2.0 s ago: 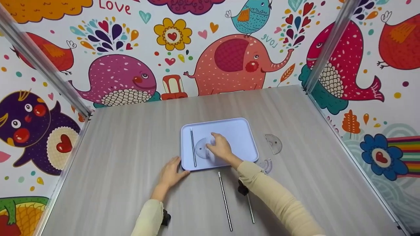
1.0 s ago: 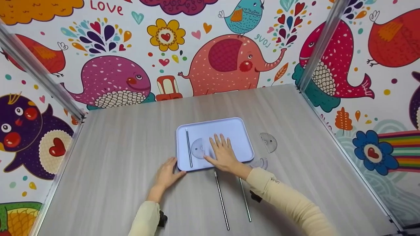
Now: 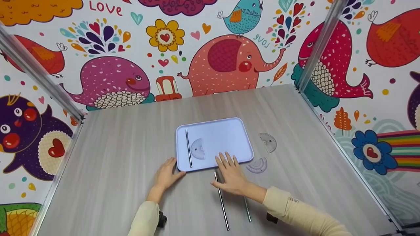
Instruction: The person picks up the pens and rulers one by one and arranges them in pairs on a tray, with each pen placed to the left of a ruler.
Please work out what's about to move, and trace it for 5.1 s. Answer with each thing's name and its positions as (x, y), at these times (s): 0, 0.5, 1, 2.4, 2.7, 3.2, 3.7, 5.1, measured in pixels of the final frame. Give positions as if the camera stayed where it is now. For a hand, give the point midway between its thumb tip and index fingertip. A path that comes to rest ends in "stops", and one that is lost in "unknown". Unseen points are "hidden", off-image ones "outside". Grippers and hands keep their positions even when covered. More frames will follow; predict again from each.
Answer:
black pen: (222, 201) (222, 201) (222, 201) (222, 201) (223, 200) (221, 199) (220, 202) (214, 192)
right hand: (213, 172) (218, 182) (221, 192) (221, 209) (221, 209) (225, 207) (220, 213) (215, 201)

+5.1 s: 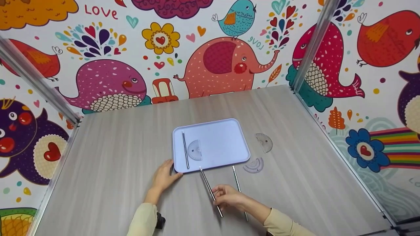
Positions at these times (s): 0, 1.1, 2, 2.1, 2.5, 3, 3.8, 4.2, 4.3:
black pen: (211, 193) (209, 182) (205, 168) (205, 165) (206, 159) (210, 152) (208, 148) stops
right hand: (212, 202) (209, 192) (207, 178) (207, 176) (207, 168) (211, 161) (208, 156) stops

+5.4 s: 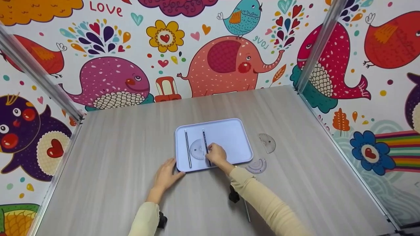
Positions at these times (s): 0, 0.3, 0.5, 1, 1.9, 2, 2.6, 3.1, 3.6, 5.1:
right hand: (208, 155) (208, 155) (208, 155) (209, 153) (213, 157) (215, 158) (224, 167) (231, 170) (242, 173) (258, 165)

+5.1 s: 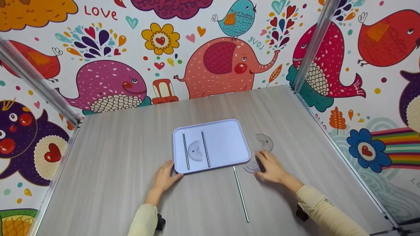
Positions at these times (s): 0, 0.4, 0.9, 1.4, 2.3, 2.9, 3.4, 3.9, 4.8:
clear purple protractor ruler: (253, 167) (253, 167) (255, 168) (256, 172) (255, 174) (246, 173) (237, 166) (225, 159) (218, 151)
right hand: (255, 165) (256, 169) (258, 173) (257, 176) (257, 176) (248, 174) (238, 167) (229, 162) (221, 153)

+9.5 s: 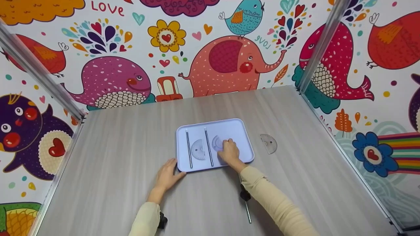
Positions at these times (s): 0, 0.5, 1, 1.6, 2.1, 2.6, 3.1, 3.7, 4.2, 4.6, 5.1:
right hand: (222, 152) (221, 151) (219, 146) (221, 152) (228, 160) (231, 170) (238, 178) (243, 188) (244, 198) (244, 203) (244, 203)

